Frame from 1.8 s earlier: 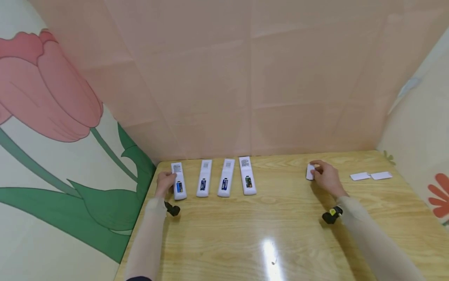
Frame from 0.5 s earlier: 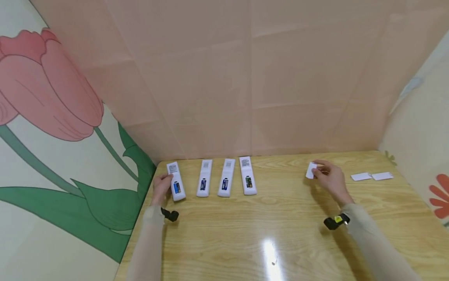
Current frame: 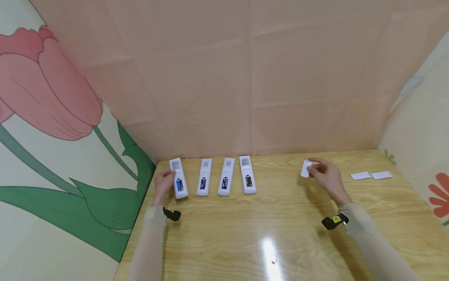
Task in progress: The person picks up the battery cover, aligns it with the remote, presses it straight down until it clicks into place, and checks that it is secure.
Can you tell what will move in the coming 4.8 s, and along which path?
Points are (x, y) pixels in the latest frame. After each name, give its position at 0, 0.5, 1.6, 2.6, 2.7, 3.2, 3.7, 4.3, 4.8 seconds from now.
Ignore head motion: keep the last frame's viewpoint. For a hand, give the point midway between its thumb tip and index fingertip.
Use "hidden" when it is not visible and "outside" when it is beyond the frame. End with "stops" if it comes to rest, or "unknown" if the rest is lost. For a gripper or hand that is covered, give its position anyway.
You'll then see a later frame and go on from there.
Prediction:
white remote control: (179, 178) (184, 178) (197, 178) (207, 180) (208, 180) (215, 181) (220, 181) (226, 182) (231, 183)
white battery cover: (306, 169) (302, 170) (292, 172) (289, 175) (289, 175) (285, 176) (283, 176) (277, 178) (273, 178)
left hand: (181, 171) (186, 171) (200, 169) (210, 171) (211, 171) (217, 171) (223, 171) (229, 172) (234, 173)
right hand: (316, 164) (312, 166) (303, 166) (300, 169) (300, 170) (296, 170) (293, 171) (287, 173) (284, 173)

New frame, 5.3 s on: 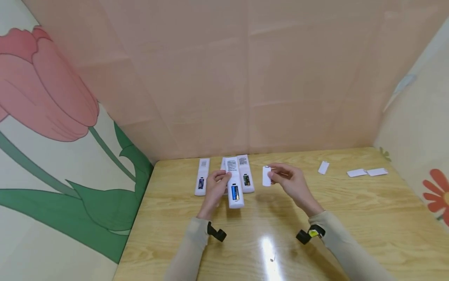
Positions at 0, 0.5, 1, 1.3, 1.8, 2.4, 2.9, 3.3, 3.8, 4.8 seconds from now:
white remote control: (234, 183) (238, 183) (241, 183) (242, 184) (244, 184) (247, 184) stops
white battery cover: (267, 176) (264, 177) (263, 177) (261, 178) (258, 181) (254, 185) (252, 187) (251, 189) (250, 192) (249, 194)
left hand: (237, 172) (241, 172) (244, 173) (244, 172) (248, 173) stops
right hand: (277, 170) (275, 172) (273, 171) (271, 172) (269, 174) (264, 179) (262, 181) (261, 182) (260, 185) (258, 186)

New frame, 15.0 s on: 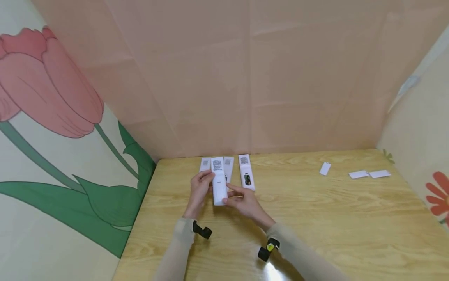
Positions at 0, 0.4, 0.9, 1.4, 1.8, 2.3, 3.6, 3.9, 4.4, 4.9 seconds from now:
white remote control: (219, 181) (214, 180) (208, 178) (202, 177) (199, 176) (196, 175) (186, 173) (184, 172) (180, 176) (179, 178)
white battery cover: (220, 191) (215, 190) (209, 188) (204, 187) (201, 185) (198, 185) (188, 182) (186, 182) (181, 184) (181, 186)
left hand: (222, 172) (217, 171) (210, 169) (205, 168) (203, 168) (199, 168) (187, 168) (186, 169) (181, 172) (181, 174)
right hand: (233, 193) (227, 191) (222, 189) (217, 189) (213, 188) (210, 187) (199, 186) (198, 185) (194, 188) (194, 190)

